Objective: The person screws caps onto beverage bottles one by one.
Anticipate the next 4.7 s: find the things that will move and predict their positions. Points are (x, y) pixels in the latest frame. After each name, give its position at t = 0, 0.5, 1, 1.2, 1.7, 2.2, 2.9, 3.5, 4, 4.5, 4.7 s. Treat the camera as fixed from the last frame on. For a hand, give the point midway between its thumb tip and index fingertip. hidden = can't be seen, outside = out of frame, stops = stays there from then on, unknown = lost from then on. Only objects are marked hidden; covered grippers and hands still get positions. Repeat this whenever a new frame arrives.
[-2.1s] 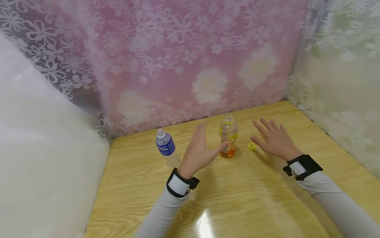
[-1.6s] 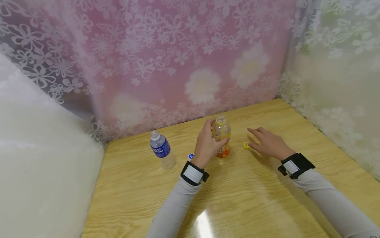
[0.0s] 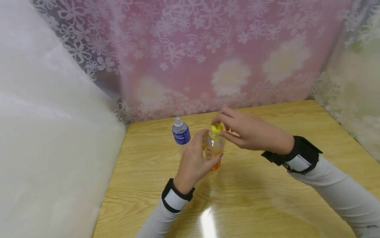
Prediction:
clear bottle with yellow-orange label: (214, 148) (214, 149) (213, 150) (213, 150) (213, 150) (214, 151) (217, 152) (218, 154) stops
yellow bottle cap: (217, 128) (214, 132) (214, 133) (214, 133) (214, 133) (217, 133) (216, 133) (218, 136) stops
left hand: (218, 142) (217, 142) (217, 142) (218, 142) (218, 143) (220, 143) (221, 142) (224, 146) stops

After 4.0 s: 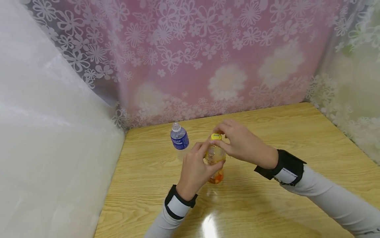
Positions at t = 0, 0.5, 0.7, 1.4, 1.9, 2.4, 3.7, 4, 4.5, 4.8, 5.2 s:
clear bottle with yellow-orange label: (216, 159) (217, 159) (217, 161) (219, 159) (218, 160) (217, 162) (138, 119) stops
yellow bottle cap: (217, 138) (217, 140) (216, 138) (219, 140) (218, 141) (216, 140) (130, 105) stops
left hand: (221, 149) (222, 151) (223, 150) (224, 151) (223, 152) (224, 153) (137, 109) (136, 111) (138, 111) (170, 129) (184, 136)
right hand: (215, 140) (216, 142) (216, 140) (218, 142) (214, 142) (216, 141) (255, 148) (251, 148) (249, 148) (232, 146) (211, 153)

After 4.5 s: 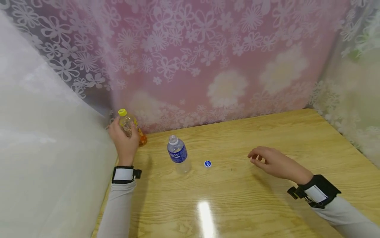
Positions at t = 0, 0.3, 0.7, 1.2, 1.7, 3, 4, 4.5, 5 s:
clear bottle with blue label: (179, 155) (179, 155) (179, 157) (175, 168) (196, 182) (229, 175) (227, 176) stops
blue and white bottle cap: (208, 164) (208, 164) (208, 164) (207, 165) (211, 158) (227, 152) stops
left hand: (132, 120) (166, 140) (182, 147) (179, 156) (199, 168) (234, 165) (233, 165) stops
right hand: (251, 160) (233, 157) (211, 165) (207, 166) (211, 159) (226, 154) (226, 156) (228, 153) (223, 151)

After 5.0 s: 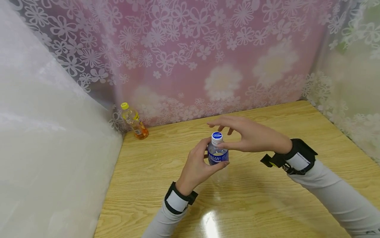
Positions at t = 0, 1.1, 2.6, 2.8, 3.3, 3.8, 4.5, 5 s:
right hand: (217, 137) (219, 141) (220, 143) (223, 143) (222, 142) (225, 143) (222, 143) (221, 145)

